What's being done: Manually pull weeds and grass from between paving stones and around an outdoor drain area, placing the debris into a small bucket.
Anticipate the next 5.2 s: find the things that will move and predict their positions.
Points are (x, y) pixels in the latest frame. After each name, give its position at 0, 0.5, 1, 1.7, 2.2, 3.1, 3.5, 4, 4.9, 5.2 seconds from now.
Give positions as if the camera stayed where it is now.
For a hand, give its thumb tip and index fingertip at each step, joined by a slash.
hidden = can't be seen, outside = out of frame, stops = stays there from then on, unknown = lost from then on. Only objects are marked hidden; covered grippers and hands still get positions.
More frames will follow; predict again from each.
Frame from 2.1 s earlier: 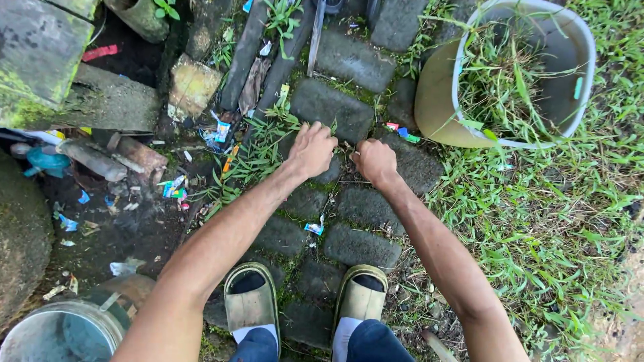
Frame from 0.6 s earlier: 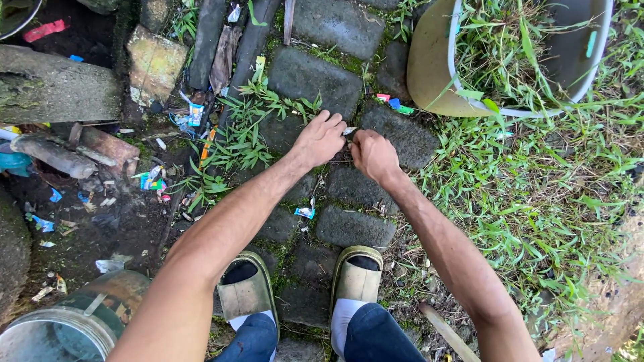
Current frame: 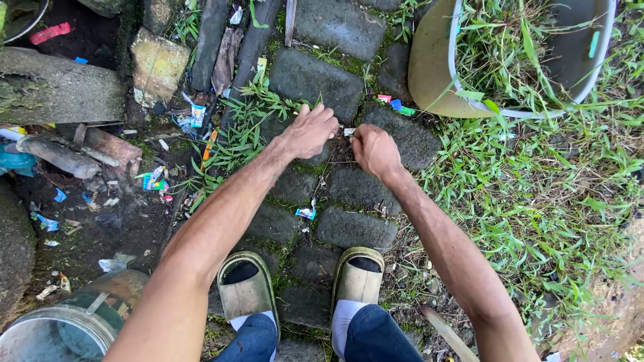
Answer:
long trailing weed runner: (274, 103) (258, 100) (244, 103) (262, 110) (246, 104) (234, 96) (232, 95) (197, 69) outside (558, 27)
left hand: (319, 135)/(328, 130) (314, 129)/(316, 128) (297, 106)/(295, 108) (252, 105)/(254, 102) (234, 99)/(239, 94) (208, 89)/(216, 88) (204, 84)/(214, 82) (143, 42)/(155, 43) outside outside
right hand: (356, 138)/(360, 138) (352, 133)/(356, 134) (347, 131)/(353, 132) (338, 108)/(346, 109) (303, 103)/(312, 102) (269, 108)/(263, 100) (265, 99)/(264, 97) (231, 70)/(236, 68) outside (609, 33)/(620, 14)

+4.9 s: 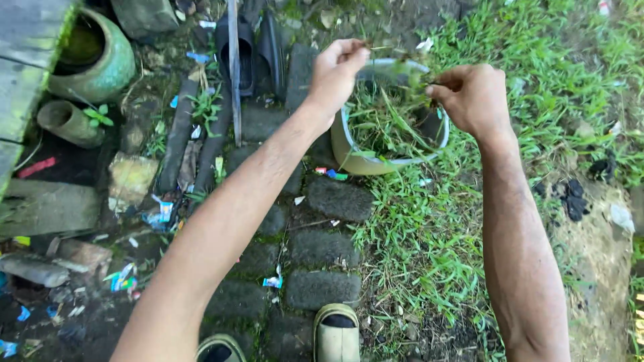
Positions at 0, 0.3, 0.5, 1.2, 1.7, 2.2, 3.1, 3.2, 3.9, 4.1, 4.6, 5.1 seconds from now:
long trailing weed runner: (402, 88) (409, 108) hidden hidden hidden hidden hidden hidden hidden hidden hidden hidden
left hand: (365, 51)/(367, 46) (355, 88)/(348, 78) (305, 104)/(300, 101) (258, 143)/(257, 140) (266, 137)/(263, 130) (270, 134)/(269, 135) (267, 139)/(268, 129) (266, 134)/(267, 128) (304, 93)/(301, 90) (352, 86)/(352, 81) (336, 115)/(329, 111) (207, 221)/(207, 212)
right hand: (429, 90)/(437, 81) (435, 107)/(437, 97) (369, 110)/(365, 104) (307, 145)/(300, 139) (307, 142)/(306, 140) (302, 135)/(303, 133) (305, 138)/(305, 134) (305, 138)/(304, 134) (328, 113)/(325, 108) (390, 84)/(388, 75) (388, 110)/(382, 100) (255, 200)/(248, 196)

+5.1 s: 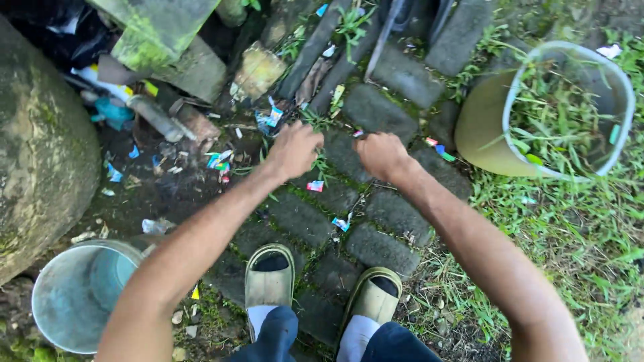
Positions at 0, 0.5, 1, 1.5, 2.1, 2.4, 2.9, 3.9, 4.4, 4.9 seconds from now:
leafy grass sprig: hidden (252, 167) (257, 172) (252, 178) (254, 183) (258, 169) (266, 171) (253, 186) (247, 174) (248, 171)
left hand: (313, 155)/(317, 147) (310, 164)/(314, 162) (224, 158)/(226, 152) (217, 176)/(217, 171) (227, 172)/(225, 168) (233, 164)/(235, 155) (242, 156)/(248, 149) (219, 179)/(218, 173) stops
right hand: (367, 156)/(360, 149) (334, 164)/(328, 159) (270, 167)/(262, 157) (247, 158)/(245, 156) (242, 164)/(241, 157) (256, 144)/(255, 139) (277, 147)/(277, 141) (257, 179)/(249, 177) (254, 167)/(253, 162) (258, 165)/(257, 159)

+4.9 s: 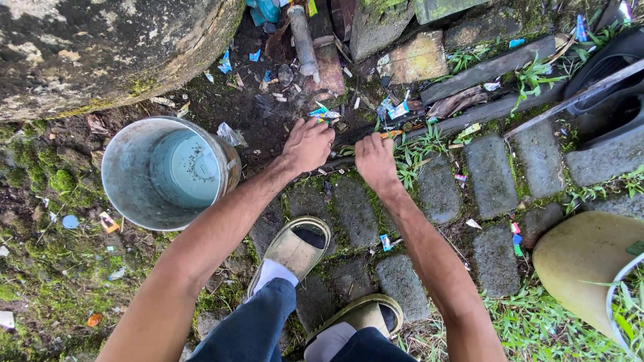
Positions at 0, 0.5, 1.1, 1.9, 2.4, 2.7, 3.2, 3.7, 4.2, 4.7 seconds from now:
leafy grass sprig: (348, 151) (361, 154) (367, 155) (433, 141) outside outside hidden hidden hidden hidden
thin grass clump: (410, 163) (410, 163) (410, 163) (410, 163) (410, 163) (410, 163) (410, 163) (410, 163) (410, 163) (400, 151)
left hand: (325, 146)/(327, 140) (329, 146)/(331, 141) (329, 144)/(330, 138) (362, 139)/(362, 136) (637, 263)/(635, 257) outside outside (405, 166)/(410, 158) (365, 157)/(365, 156) (366, 152)/(367, 145)
right hand: (365, 154)/(368, 148) (377, 152)/(379, 145) (381, 160)/(383, 155) (445, 146)/(453, 146) outside outside outside (441, 202)/(439, 190) (401, 186)/(401, 177) (393, 170)/(406, 159)

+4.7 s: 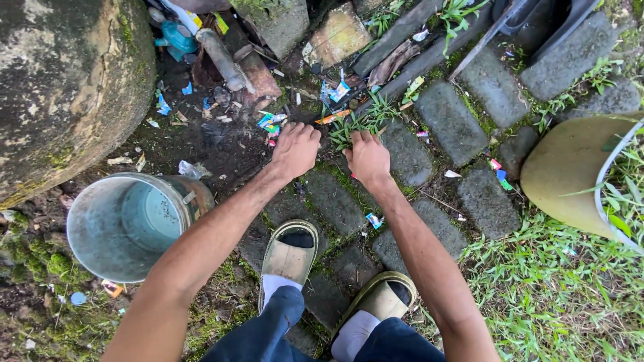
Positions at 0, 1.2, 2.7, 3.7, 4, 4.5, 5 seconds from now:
thin grass clump: (349, 131) (346, 128) (627, 162) hidden hidden hidden hidden
left hand: (314, 146)/(312, 139) (308, 149)/(304, 141) (562, 187)/(556, 173) (434, 179)/(441, 168) (367, 181)/(385, 163) (379, 156)/(378, 152) (373, 143)/(370, 140)
right hand: (347, 153)/(355, 137) (345, 149)/(347, 143) outside (542, 204)/(542, 197) (415, 187)/(416, 178) (400, 182)/(399, 174) (377, 158)/(377, 141)

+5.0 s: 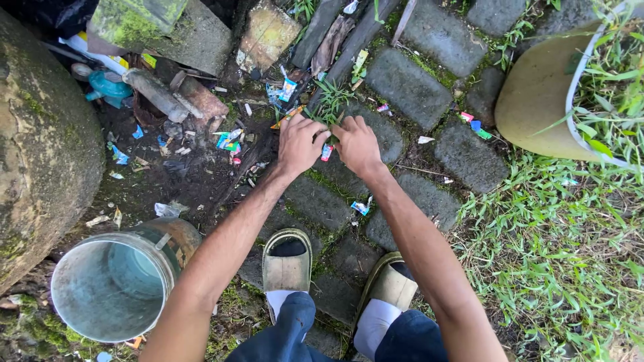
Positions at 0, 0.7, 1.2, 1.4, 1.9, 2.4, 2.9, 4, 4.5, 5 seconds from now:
bushy grass tuft with roots: (328, 114) (328, 113) (325, 119) (326, 121) (332, 98) (425, 81) outside hidden hidden hidden
left hand: (328, 134)/(325, 131) (312, 131)/(309, 130) (308, 132)/(305, 130) (307, 132)/(305, 129) (303, 131)/(304, 129) (358, 118)/(359, 113) (592, 152)/(596, 138) (292, 131)/(315, 119) (301, 130)/(300, 129) (297, 139)/(299, 125)
right hand: (338, 147)/(333, 129) (335, 139)/(335, 132) (339, 143)/(335, 134) (340, 141)/(335, 136) (347, 105)/(345, 105) (427, 104)/(431, 104) outside (343, 139)/(337, 131) (329, 137)/(325, 130) (325, 139)/(321, 130)

